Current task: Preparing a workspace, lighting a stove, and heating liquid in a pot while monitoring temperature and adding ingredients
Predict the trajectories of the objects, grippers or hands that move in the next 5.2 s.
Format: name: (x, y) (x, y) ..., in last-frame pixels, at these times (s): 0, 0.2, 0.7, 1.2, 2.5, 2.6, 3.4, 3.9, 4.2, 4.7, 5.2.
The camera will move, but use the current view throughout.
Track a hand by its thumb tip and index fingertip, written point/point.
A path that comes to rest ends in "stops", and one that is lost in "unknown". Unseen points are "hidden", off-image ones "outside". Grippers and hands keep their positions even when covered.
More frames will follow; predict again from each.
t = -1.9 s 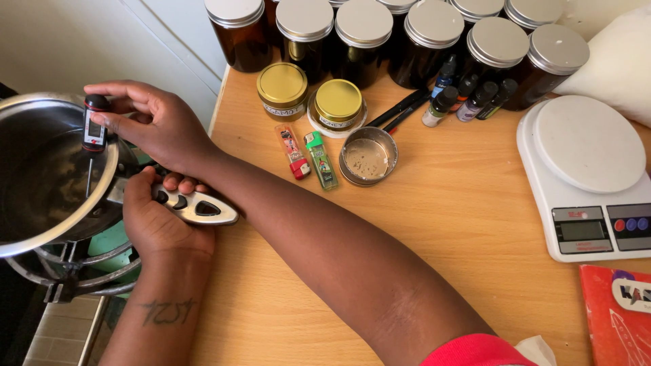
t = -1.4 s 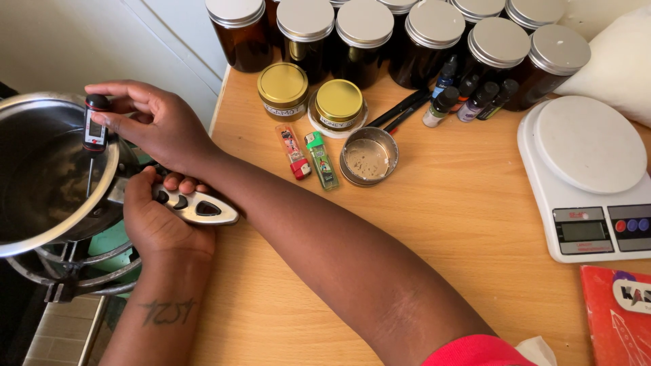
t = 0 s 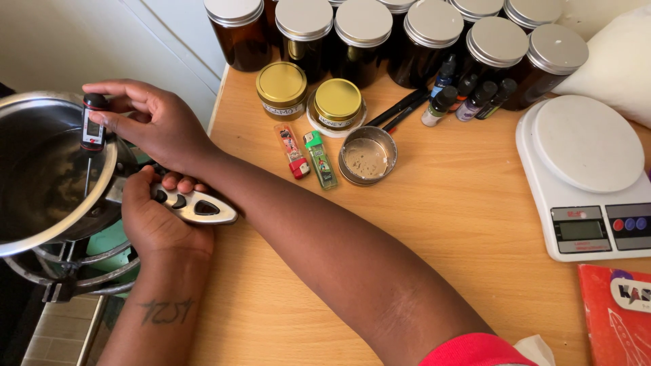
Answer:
digital probe thermometer: (93, 142) (92, 142) (92, 142) (92, 143) (92, 141) (92, 143) (92, 142) (92, 143) (92, 142) (89, 78) (94, 123)
right hand: (93, 117)/(82, 88) (93, 118)/(83, 88) (92, 117)/(82, 89) (93, 117)/(82, 89) (93, 117)/(82, 88) (93, 117)/(82, 89) (92, 117)/(81, 88) (93, 117)/(82, 89) (92, 117)/(83, 89) (137, 63)/(136, 43) (130, 87)/(114, 66)

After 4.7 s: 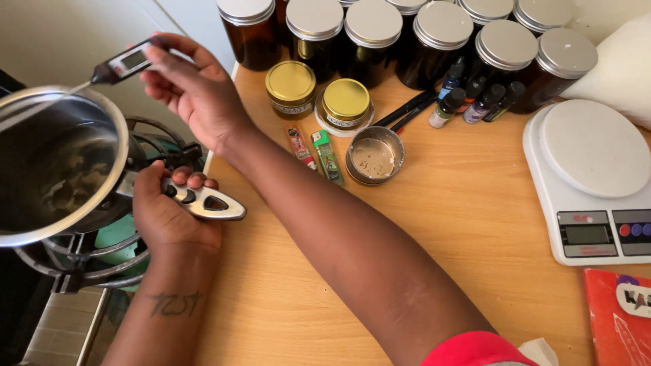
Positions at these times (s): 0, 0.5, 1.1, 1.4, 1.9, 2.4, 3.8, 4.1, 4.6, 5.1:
digital probe thermometer: (106, 73) (109, 117) (94, 160) (88, 163) (85, 163) (110, 98) (103, 129) stops
right hand: (152, 59)/(152, 40) (146, 82)/(130, 62) (136, 123)/(115, 101) (133, 127)/(110, 104) (129, 128)/(100, 104) (130, 83)/(121, 49) (111, 112)/(100, 80) stops

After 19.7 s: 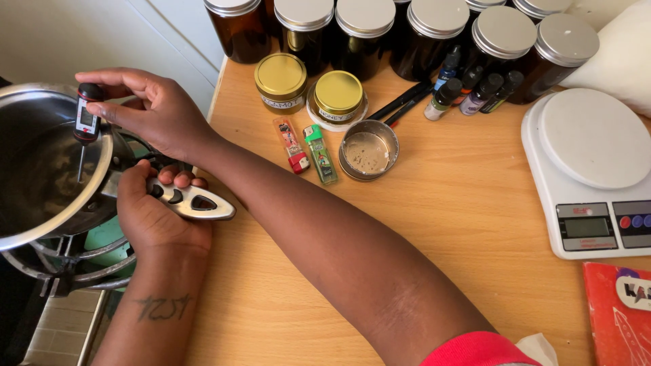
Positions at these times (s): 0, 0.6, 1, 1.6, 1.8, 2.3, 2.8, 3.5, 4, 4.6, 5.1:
digital probe thermometer: (86, 132) (87, 131) (86, 131) (54, 97) (65, 113) (86, 167) (87, 192) (89, 177) (88, 119) (84, 134) (86, 134)
left hand: (149, 163)/(153, 179) (149, 163)/(154, 177) (150, 162)/(154, 178) (147, 162)/(152, 177) (148, 161)/(152, 176) (150, 165)/(150, 167) (148, 162)/(145, 170) (148, 163)/(147, 167) (149, 163)/(149, 176) stops
right hand: (90, 108)/(76, 77) (89, 108)/(75, 76) (89, 107)/(76, 77) (116, 83)/(114, 62) (128, 89)/(117, 68) (116, 123)/(101, 99) (119, 142)/(104, 118) (119, 132)/(101, 109) (98, 94)/(96, 69) (88, 115)/(70, 87) (87, 111)/(76, 86)

